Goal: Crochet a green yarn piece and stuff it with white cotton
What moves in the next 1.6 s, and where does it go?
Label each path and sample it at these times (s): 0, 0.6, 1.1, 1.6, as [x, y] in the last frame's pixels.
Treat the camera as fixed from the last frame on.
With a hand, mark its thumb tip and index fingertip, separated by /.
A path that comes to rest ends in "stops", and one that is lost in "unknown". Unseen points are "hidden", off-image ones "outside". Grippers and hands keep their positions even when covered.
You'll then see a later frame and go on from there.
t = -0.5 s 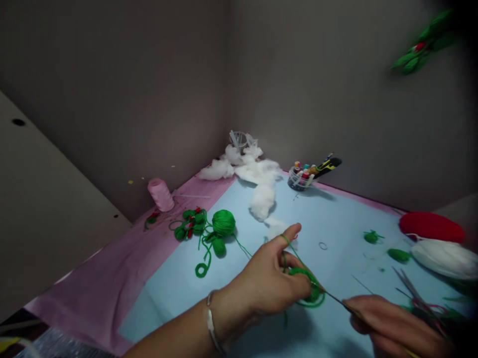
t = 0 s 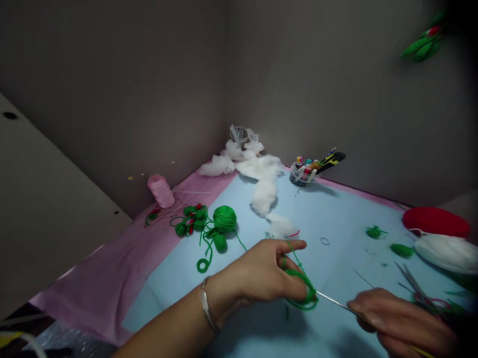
yellow-handled crochet hook: [364, 317] [374, 305] [363, 302] [358, 290]
green crochet piece: [303, 289] [301, 288] [315, 277] [308, 271]
left hand: [312, 303]/[307, 246] [306, 298]/[322, 284] [324, 280]/[324, 271] [321, 273]/[324, 257]
right hand: [377, 341]/[367, 326] [362, 302]/[351, 299] [337, 289]/[332, 278] [350, 277]/[337, 272]

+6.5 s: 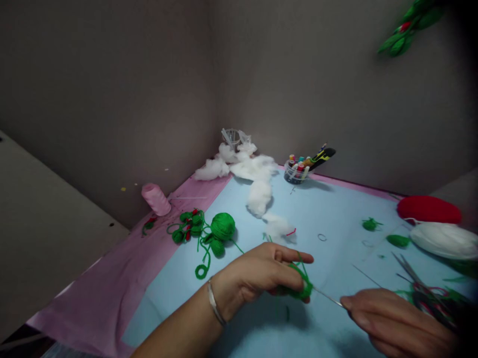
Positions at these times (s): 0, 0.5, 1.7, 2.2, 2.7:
yellow-handled crochet hook: hidden [377, 307] [372, 301] [362, 318] hidden
green crochet piece: [300, 283] [300, 281] [308, 273] stops
left hand: [308, 295]/[320, 263] [306, 292]/[322, 264] [321, 281]/[326, 261] [318, 286]/[308, 240] [318, 279]/[314, 247]

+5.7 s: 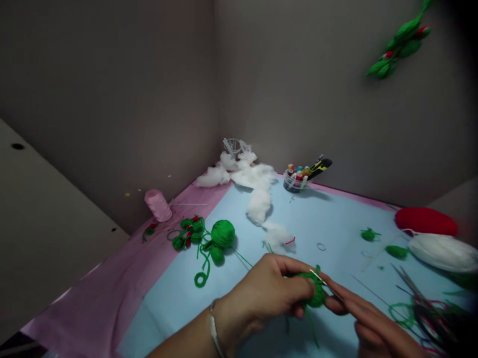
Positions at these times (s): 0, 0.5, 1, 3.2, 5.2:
yellow-handled crochet hook: hidden [350, 317] [353, 317] [359, 334] [387, 328]
green crochet piece: [312, 289] [314, 291] [313, 291] [319, 312] [305, 305]
left hand: [322, 291]/[343, 292] [320, 291]/[338, 286] [319, 292]/[336, 287] [324, 313]/[301, 245] [311, 311]/[340, 291]

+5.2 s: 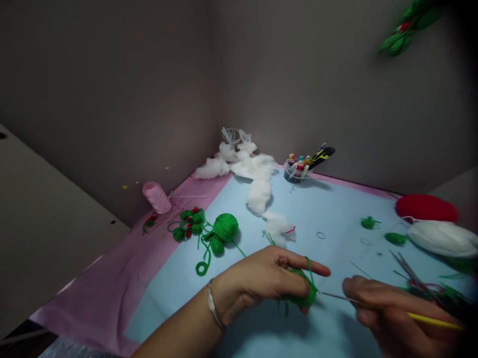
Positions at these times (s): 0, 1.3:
yellow-handled crochet hook: [385, 310] [368, 306]
green crochet piece: [305, 290] [311, 266]
left hand: [311, 296]/[339, 276] [324, 268]/[325, 254]
right hand: [384, 314]/[367, 297] [361, 312]/[341, 284]

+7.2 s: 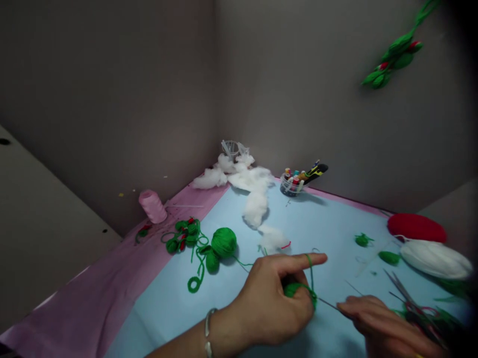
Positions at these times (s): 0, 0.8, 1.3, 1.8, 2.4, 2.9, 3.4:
yellow-handled crochet hook: [358, 321] [368, 324] [375, 327] [369, 320] [363, 312] [364, 324] [359, 325]
green crochet piece: [300, 293] [301, 311] [295, 301] [308, 301] [306, 288] [300, 282] [303, 285]
left hand: [310, 301]/[327, 261] [318, 316]/[333, 282] [302, 303]/[330, 281] [326, 309]/[333, 277] [326, 301]/[314, 261] [328, 295]/[312, 261] [329, 297]/[314, 262]

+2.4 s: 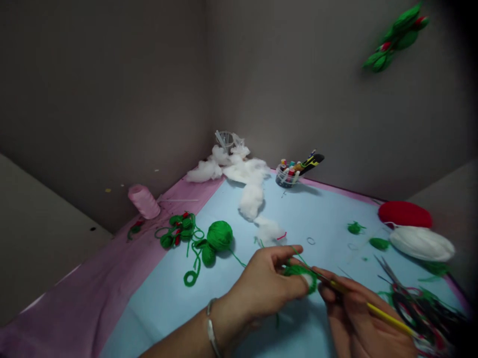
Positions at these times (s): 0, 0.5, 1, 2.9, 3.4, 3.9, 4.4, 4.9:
yellow-handled crochet hook: [357, 299] [358, 311] [353, 312] [366, 311] [366, 301] [353, 304] [353, 311] [350, 303]
green crochet piece: [302, 278] [296, 273] [299, 276] [303, 297] [303, 284] [293, 292] [292, 287] [301, 288]
left hand: [322, 291]/[309, 251] [325, 287]/[307, 252] [325, 289]/[309, 253] [327, 307]/[309, 251] [321, 292]/[312, 252] [310, 299]/[318, 268] [307, 299]/[324, 272] [322, 304]/[329, 265]
right hand: [347, 290]/[336, 282] [350, 315]/[336, 295] [346, 324]/[330, 299] [381, 322]/[368, 308] [349, 298]/[345, 282] [369, 324]/[354, 307] [383, 343]/[356, 319] [340, 301]/[333, 285]

